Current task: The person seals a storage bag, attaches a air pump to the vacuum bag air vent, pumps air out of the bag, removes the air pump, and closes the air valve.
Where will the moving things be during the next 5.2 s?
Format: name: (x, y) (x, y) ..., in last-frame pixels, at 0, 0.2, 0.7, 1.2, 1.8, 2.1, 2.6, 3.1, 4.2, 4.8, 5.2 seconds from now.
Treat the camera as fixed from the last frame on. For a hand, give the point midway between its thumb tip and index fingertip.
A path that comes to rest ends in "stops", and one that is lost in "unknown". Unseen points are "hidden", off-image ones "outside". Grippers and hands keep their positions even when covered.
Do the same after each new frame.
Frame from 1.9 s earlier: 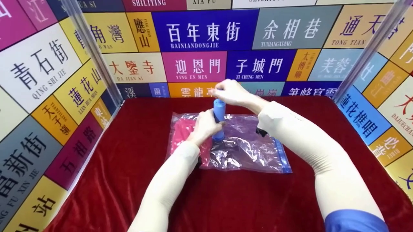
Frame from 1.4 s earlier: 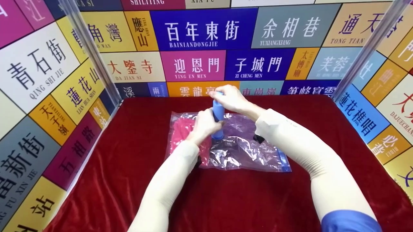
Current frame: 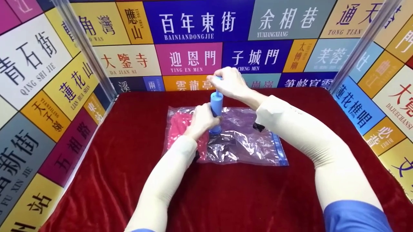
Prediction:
left hand: (221, 112) (221, 111) (221, 112) (220, 113) (221, 113) (221, 113) (220, 113) (215, 124) (217, 128) stops
right hand: (218, 80) (217, 80) (216, 87) (216, 86) (214, 89) (214, 95) (216, 99) stops

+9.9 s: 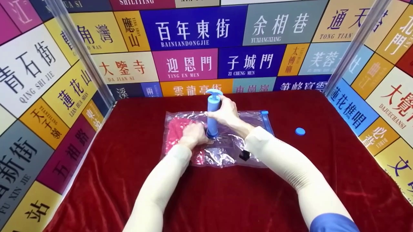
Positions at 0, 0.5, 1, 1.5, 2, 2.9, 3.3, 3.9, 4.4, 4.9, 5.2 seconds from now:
blue hand air pump: (213, 113) (212, 114) (213, 114) (213, 113) (212, 113) (213, 112) (216, 105) (224, 103) (235, 101) (247, 100) (253, 101)
right hand: (213, 104) (214, 103) (214, 103) (213, 104) (212, 103) (215, 102) (220, 96) (227, 93) (239, 90) (250, 90) (257, 91)

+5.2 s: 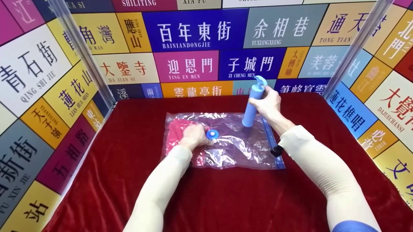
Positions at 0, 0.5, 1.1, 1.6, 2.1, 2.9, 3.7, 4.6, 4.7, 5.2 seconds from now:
blue hand air pump: (254, 103) (267, 103) (280, 101) (290, 102) (293, 103) stops
right hand: (257, 93) (272, 93) (285, 92) (295, 91) (297, 96) (297, 105) (298, 120) (299, 130) stops

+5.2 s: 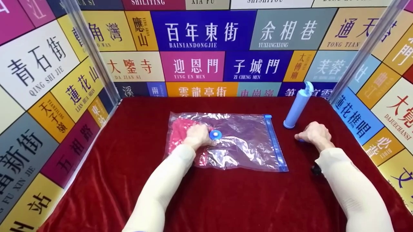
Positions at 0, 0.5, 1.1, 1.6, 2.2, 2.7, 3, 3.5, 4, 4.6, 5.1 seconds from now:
round blue valve cap: (301, 139) (297, 138) (285, 138) (275, 136) (264, 130) (250, 129) (242, 129) (231, 130) (220, 132) (216, 134) (214, 134)
right hand: (302, 133) (297, 133) (285, 132) (275, 131) (265, 127) (252, 126) (244, 126) (233, 127) (222, 130) (219, 130) (220, 133)

